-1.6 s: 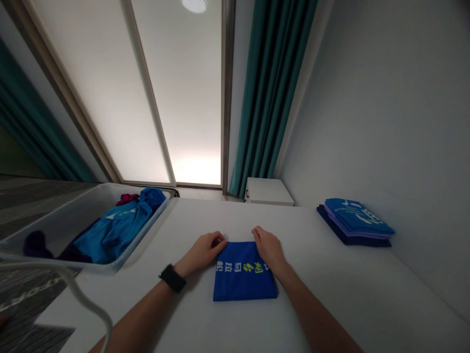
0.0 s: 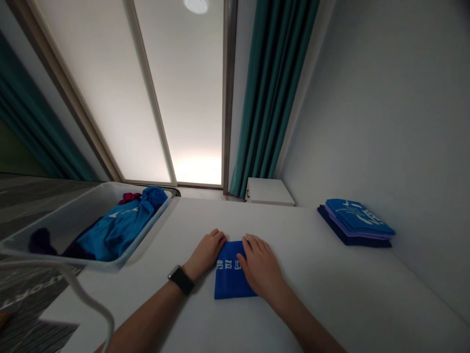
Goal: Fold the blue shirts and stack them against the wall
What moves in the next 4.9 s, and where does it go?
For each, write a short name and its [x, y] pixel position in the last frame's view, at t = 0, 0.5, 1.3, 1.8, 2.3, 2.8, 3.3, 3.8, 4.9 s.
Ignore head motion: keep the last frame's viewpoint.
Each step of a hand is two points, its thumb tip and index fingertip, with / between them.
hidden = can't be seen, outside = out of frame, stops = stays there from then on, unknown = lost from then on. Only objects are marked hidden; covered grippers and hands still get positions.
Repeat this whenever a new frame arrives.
royal blue shirt with white and yellow lettering: [242, 268] [242, 266] [241, 256] [237, 252] [216, 242] stops
left hand: [225, 238]/[225, 246] [225, 237]/[228, 235] [231, 256]/[237, 244] [242, 259]/[241, 237] [236, 252]/[241, 232] [239, 264]/[242, 233] [231, 244]/[238, 229] [232, 245]/[237, 229] [219, 245]/[221, 228]
right hand: [240, 252]/[241, 238] [228, 266]/[232, 244] [242, 253]/[242, 236] [266, 236]/[260, 226] [251, 244]/[243, 242] [247, 253]/[241, 242] [244, 250]/[238, 244] [236, 261]/[229, 257] [246, 247]/[235, 242]

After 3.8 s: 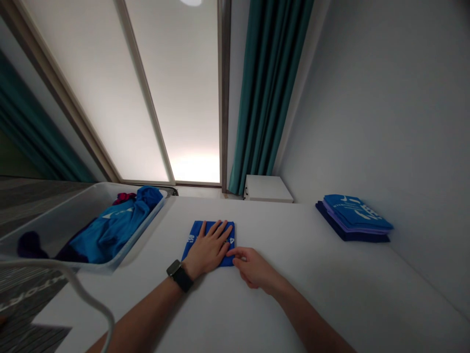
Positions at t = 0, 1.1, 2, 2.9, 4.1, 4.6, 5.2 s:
royal blue shirt with white and yellow lettering: [211, 242] [213, 243] [212, 243] [228, 255] stops
left hand: [228, 244]/[234, 227] [215, 244]/[217, 226] [207, 237]/[211, 224] [198, 244]/[208, 237] [207, 237]/[204, 243] stops
right hand: [232, 260]/[226, 255] [242, 246]/[231, 241] [217, 246]/[219, 228] [233, 250]/[231, 233] [216, 284]/[218, 277] [225, 264]/[224, 269] [209, 282]/[205, 276]

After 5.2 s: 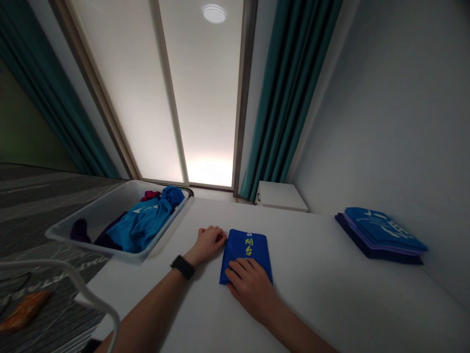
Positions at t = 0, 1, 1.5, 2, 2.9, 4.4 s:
left hand: [225, 237]/[223, 242] [219, 273]/[226, 247] [222, 281]/[227, 247] [224, 243]/[228, 231] [229, 236]/[231, 240] [252, 271]/[257, 248]
right hand: [229, 282]/[226, 276] [229, 277]/[228, 278] [230, 278]/[228, 282] [229, 283]/[225, 282] [238, 287]/[231, 261] [258, 275]/[253, 250]

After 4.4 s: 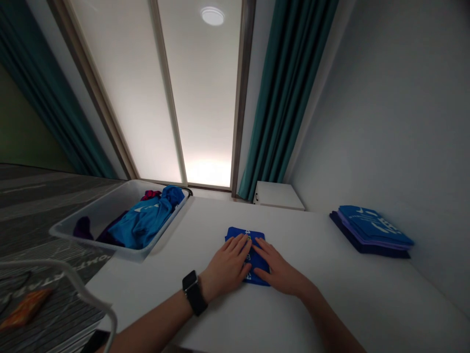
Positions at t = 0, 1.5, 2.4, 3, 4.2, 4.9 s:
left hand: [251, 265]/[255, 244] [250, 281]/[255, 247] [251, 279]/[254, 247] [254, 284]/[255, 247] [245, 264]/[247, 242] [242, 250]/[239, 230]
right hand: [256, 269]/[252, 246] [277, 287]/[265, 286] [265, 277]/[263, 284] [279, 288]/[267, 286] [255, 254]/[251, 238] [266, 240]/[259, 227]

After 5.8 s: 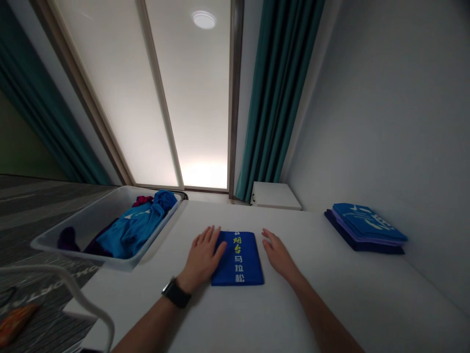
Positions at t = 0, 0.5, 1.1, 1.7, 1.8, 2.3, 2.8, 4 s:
royal blue shirt with white and yellow lettering: [238, 257] [239, 257] [238, 256] [238, 255] [244, 253] [278, 245] [328, 247] [364, 216]
left hand: [222, 243]/[220, 229] [234, 257]/[235, 244] [228, 258]/[228, 258] [234, 232]/[235, 232] [238, 234]/[234, 240] [273, 228]/[274, 224] [322, 223]/[322, 228] [351, 196]/[352, 201]
right hand: [264, 241]/[260, 230] [259, 235]/[253, 231] [243, 237]/[252, 240] [243, 235]/[241, 232] [249, 233]/[248, 230] [286, 226]/[283, 228] [336, 225]/[332, 229] [380, 211]/[379, 211]

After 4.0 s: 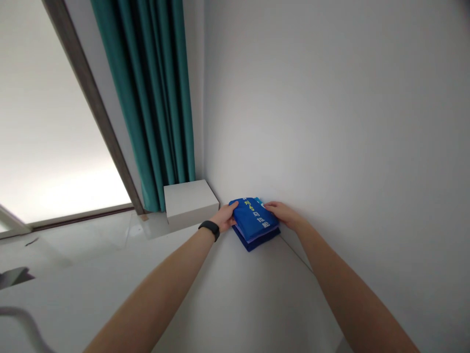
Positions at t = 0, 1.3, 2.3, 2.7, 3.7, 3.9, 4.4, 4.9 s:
left hand: [241, 199]/[243, 203] [245, 202]/[237, 192] [248, 248]/[259, 238] [242, 252]/[253, 236] [235, 229]/[239, 211] [233, 223]/[238, 211] [237, 200]/[236, 203] [232, 202]/[233, 199]
right hand: [262, 207]/[262, 207] [277, 223]/[275, 214] [280, 230]/[277, 223] [251, 206]/[248, 198] [243, 217]/[239, 206] [244, 218]/[236, 207] [244, 224]/[244, 209] [243, 224]/[240, 213]

